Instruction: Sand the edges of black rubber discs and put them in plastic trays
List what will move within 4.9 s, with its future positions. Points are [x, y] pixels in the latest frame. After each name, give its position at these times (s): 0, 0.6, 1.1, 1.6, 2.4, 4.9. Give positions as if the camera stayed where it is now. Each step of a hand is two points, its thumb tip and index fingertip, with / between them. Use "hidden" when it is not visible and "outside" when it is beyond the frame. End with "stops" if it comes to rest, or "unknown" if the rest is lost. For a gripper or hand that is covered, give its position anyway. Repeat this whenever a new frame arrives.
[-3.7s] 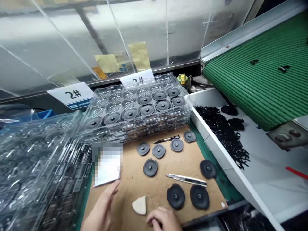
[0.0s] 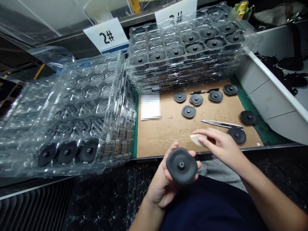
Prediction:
black rubber disc: [181, 166] [183, 171] [177, 164] [172, 159] [162, 157] [167, 164]
cream triangular sanding pad: [196, 139] hidden hidden [173, 135] hidden hidden
left hand: [172, 172]/[178, 145] [172, 175]/[185, 152] unknown
right hand: [199, 139]/[193, 135] [192, 166]/[176, 161] [180, 165]/[168, 163] [179, 142]/[170, 138] [166, 163]/[154, 156] [168, 148]/[158, 145]

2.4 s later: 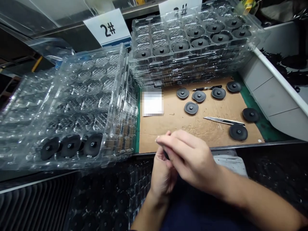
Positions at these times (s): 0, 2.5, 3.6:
black rubber disc: [167, 153] [170, 159] [185, 162]
left hand: [172, 157]/[168, 137] [159, 156]/[172, 140] [194, 175]/[175, 139]
right hand: [174, 155]/[162, 149] [175, 142]/[164, 139] [202, 167]/[193, 158]

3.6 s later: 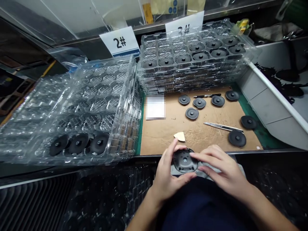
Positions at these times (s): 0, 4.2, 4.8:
black rubber disc: hidden [230, 170] [179, 165]
right hand: [201, 167]/[192, 157] [241, 155]/[212, 151] [184, 145]/[179, 139]

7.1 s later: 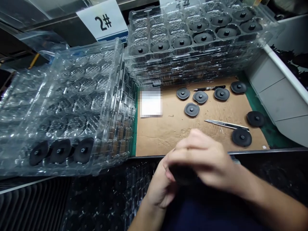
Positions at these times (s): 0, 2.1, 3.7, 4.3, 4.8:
black rubber disc: [183, 172] [169, 144] hidden [170, 154] [166, 156]
left hand: [177, 171]/[183, 155] [171, 158]/[170, 134] unknown
right hand: [184, 167]/[168, 169] [177, 162]/[161, 158] [178, 143]/[166, 143] [178, 145]/[168, 137] [181, 167]/[168, 164]

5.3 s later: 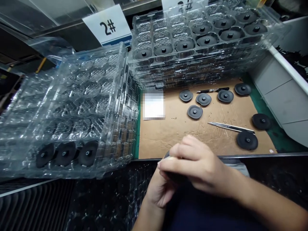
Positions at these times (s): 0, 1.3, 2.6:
black rubber disc: hidden [208, 191] [223, 204]
right hand: [178, 154]/[166, 155] [229, 174]/[222, 162] [245, 212]/[241, 213]

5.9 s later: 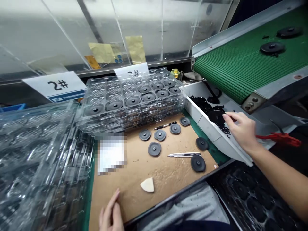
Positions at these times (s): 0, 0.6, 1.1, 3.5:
black rubber disc: [218, 117] outside outside outside
cream triangular sanding pad: [148, 185] [148, 185] [146, 211] outside
left hand: [120, 201]/[120, 192] outside outside/[116, 228] outside/[137, 219]
right hand: [225, 116]/[223, 115] outside [147, 217]/[142, 211] outside

